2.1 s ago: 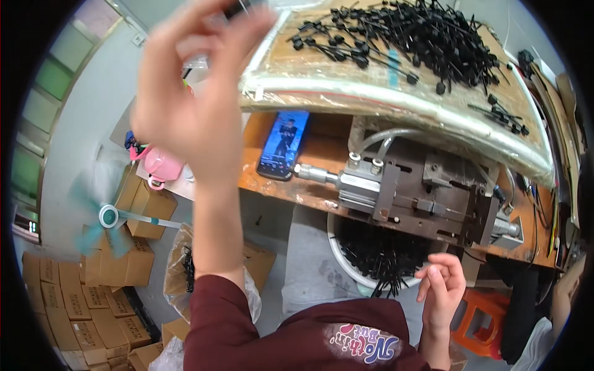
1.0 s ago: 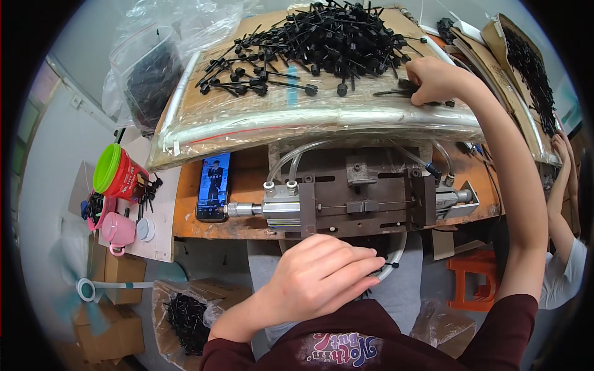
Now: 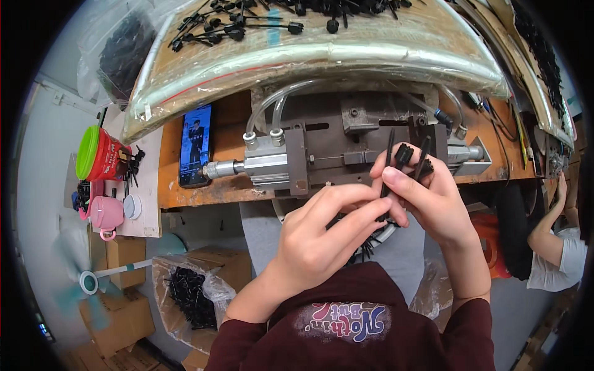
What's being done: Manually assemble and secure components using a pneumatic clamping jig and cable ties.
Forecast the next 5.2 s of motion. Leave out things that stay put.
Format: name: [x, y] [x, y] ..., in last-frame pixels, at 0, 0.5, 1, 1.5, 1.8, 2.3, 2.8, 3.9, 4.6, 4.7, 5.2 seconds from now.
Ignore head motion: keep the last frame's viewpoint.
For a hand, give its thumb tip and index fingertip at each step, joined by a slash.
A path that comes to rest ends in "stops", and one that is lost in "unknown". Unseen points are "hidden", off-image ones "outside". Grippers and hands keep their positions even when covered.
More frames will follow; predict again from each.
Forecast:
small bunch of black plastic stems: [413, 162] [423, 177] [434, 174] [448, 162] [441, 184] [407, 223] [425, 203] hidden [439, 204] [421, 198] [402, 190]
black plastic stem: [387, 172] [363, 147] [362, 146] hidden hidden hidden hidden hidden hidden hidden hidden
black plastic stem: hidden hidden hidden [381, 198] [361, 149] [362, 167] hidden hidden hidden hidden hidden
black plastic stem: hidden hidden hidden hidden hidden hidden hidden hidden [363, 148] [363, 147] [364, 168]
left hand: [371, 224]/[383, 200] [366, 207]/[369, 189] [362, 207]/[367, 188] [369, 243]/[382, 218] [364, 208]/[370, 189] [389, 246]/[392, 216] [364, 217]/[366, 197] [390, 254]/[394, 235] [363, 206]/[368, 188] [363, 208]/[367, 188] [383, 240]/[394, 223]
right hand: [389, 169]/[382, 169] [441, 182]/[439, 181] [453, 178]/[447, 181] [458, 172]/[440, 169] [451, 195]/[444, 176] [399, 215]/[401, 193] [439, 197]/[440, 179] [382, 210]/[388, 183] [444, 214]/[434, 227] [449, 213]/[433, 226] [415, 209]/[405, 204]

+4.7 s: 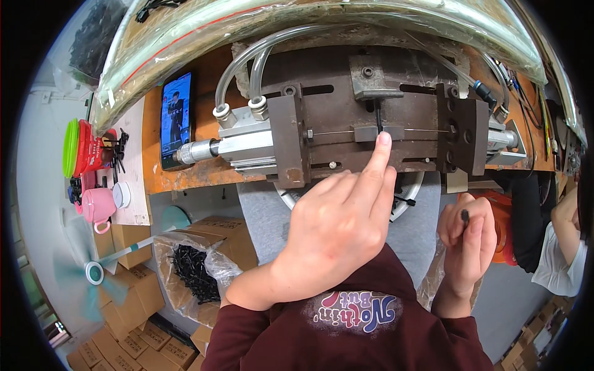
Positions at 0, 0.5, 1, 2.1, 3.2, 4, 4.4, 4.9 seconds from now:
small bunch of black plastic stems: [465, 216] [435, 195] [380, 145] hidden hidden hidden hidden hidden
black plastic stem: [380, 118] [380, 145] hidden hidden hidden hidden hidden hidden
white basket of black parts: [399, 193] [399, 193] [399, 193] [399, 193] [399, 193] [399, 193] [339, 207] [340, 197]
left hand: [377, 195]/[383, 172] [399, 239]/[416, 224] [377, 209]/[385, 185] [452, 364]/[435, 355] unknown
right hand: [482, 219]/[459, 227] [441, 204]/[429, 195] [431, 202]/[420, 178] [388, 246]/[389, 226] [378, 253]/[375, 241] [381, 226]/[361, 210] [358, 215]/[338, 194] [348, 185]/[346, 156]

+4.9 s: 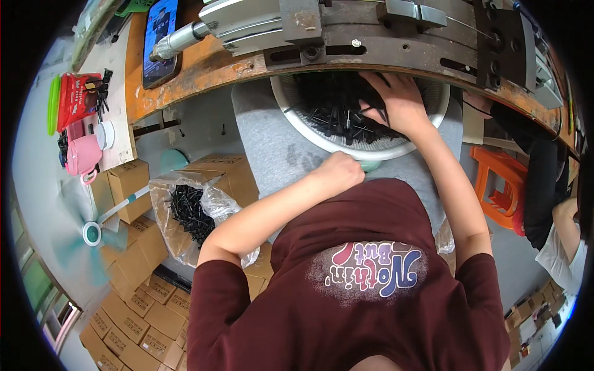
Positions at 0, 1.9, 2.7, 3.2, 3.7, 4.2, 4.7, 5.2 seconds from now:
white basket of black parts: [357, 111] [368, 107] [371, 114] stops
left hand: [348, 178]/[348, 177] [179, 132]/[174, 122] [59, 90]/[83, 60] unknown
right hand: [363, 107]/[361, 74] [373, 160]/[373, 159] unknown

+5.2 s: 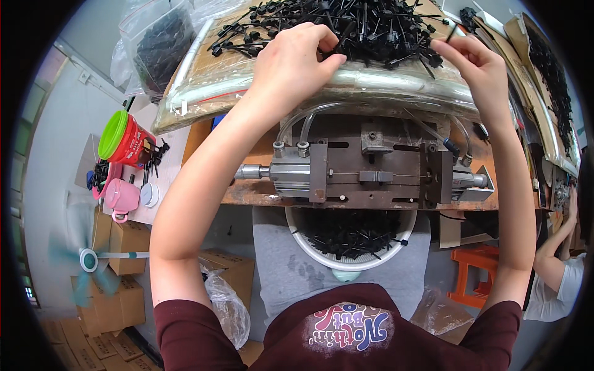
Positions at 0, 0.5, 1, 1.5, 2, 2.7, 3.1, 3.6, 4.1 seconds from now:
black plastic stem: [332, 51] [319, 20] [372, 185] [377, 166] [373, 175] hidden hidden hidden hidden
black plastic stem: [451, 34] [453, 66] [462, 163] [447, 205] [415, 179] [379, 166] [378, 164] hidden hidden
black plastic stem: hidden hidden hidden hidden hidden [390, 57] [438, 68] [438, 134] [376, 172]
left hand: [338, 55]/[329, 42] [323, 25]/[321, 26] [378, 228]/[372, 210] [373, 221]/[378, 203] [393, 236]/[400, 210] [372, 221]/[377, 206] [384, 222]/[384, 199] [409, 191]/[400, 152] [375, 229]/[378, 210]
right hand: [436, 48]/[439, 51] [460, 55]/[445, 59] [470, 147]/[458, 153] [444, 202]/[445, 204] [402, 179]/[403, 187] [404, 53]/[387, 40] [421, 65]/[416, 52] [428, 120]/[429, 98] [440, 185]/[444, 155]

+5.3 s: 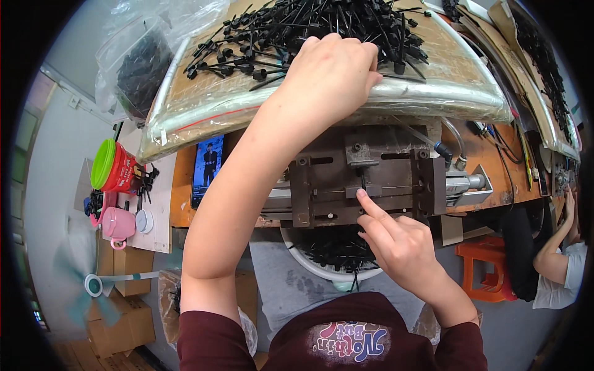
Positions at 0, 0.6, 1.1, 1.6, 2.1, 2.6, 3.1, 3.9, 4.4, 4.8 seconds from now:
black plastic stem: hidden [353, 154] [364, 183] [362, 179] hidden hidden hidden hidden hidden hidden
small bunch of black plastic stems: hidden hidden [378, 60] [413, 12] [407, 138] [439, 193] [443, 211] [461, 219] [402, 273] [454, 271]
black plastic stem: hidden hidden hidden hidden hidden hidden hidden [363, 181] [364, 212] hidden
black plastic stem: hidden hidden hidden hidden hidden hidden hidden hidden [381, 220] [362, 181]
left hand: [375, 76]/[365, 65] [351, 196]/[342, 181] [368, 242]/[368, 228] [366, 235]/[366, 222] [380, 255]/[377, 215] [363, 245]/[367, 228] [368, 239]/[370, 220] [364, 237]/[367, 220] [379, 267]/[386, 240] [364, 239]/[369, 221]
right hand: [375, 235]/[371, 225] [404, 45]/[377, 25] [393, 50]/[370, 40] [390, 12]/[394, 17] [395, 124]/[393, 128] [432, 185]/[418, 175] [437, 206]/[425, 197] [439, 219]/[440, 206] [406, 231]/[401, 215] [427, 221]/[429, 201]

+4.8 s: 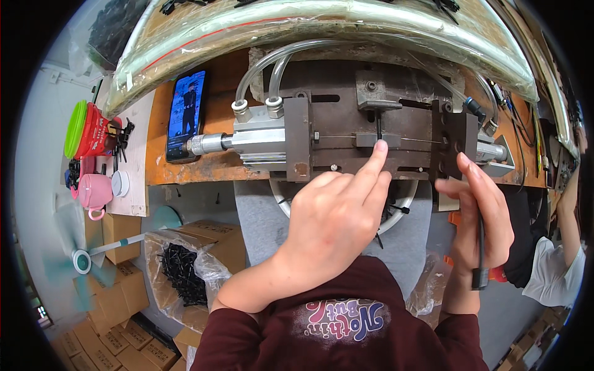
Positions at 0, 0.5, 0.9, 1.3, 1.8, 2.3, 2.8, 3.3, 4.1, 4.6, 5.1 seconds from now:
small bunch of black plastic stems: [481, 255] [425, 224] [443, 68] hidden hidden hidden hidden hidden [381, 127] [379, 125] hidden
black plastic stem: [380, 127] [383, 149] hidden hidden hidden hidden hidden hidden hidden hidden hidden
left hand: [374, 200]/[382, 177] [400, 253]/[427, 220] [394, 188]/[420, 169] [441, 315]/[453, 254] [376, 325]/[385, 249] [301, 237]/[302, 198] [201, 252]/[199, 213] [301, 271]/[289, 256] [372, 198]/[380, 178] [364, 192]/[377, 174] unknown
right hand: [454, 188]/[462, 164] [442, 157]/[437, 119] [339, 311]/[316, 214] [312, 286]/[286, 239] [300, 257]/[276, 232] [285, 238]/[264, 225] [276, 218]/[256, 217] [369, 216]/[339, 215] [382, 246]/[373, 233] [386, 247]/[379, 235] [387, 251]/[383, 236]

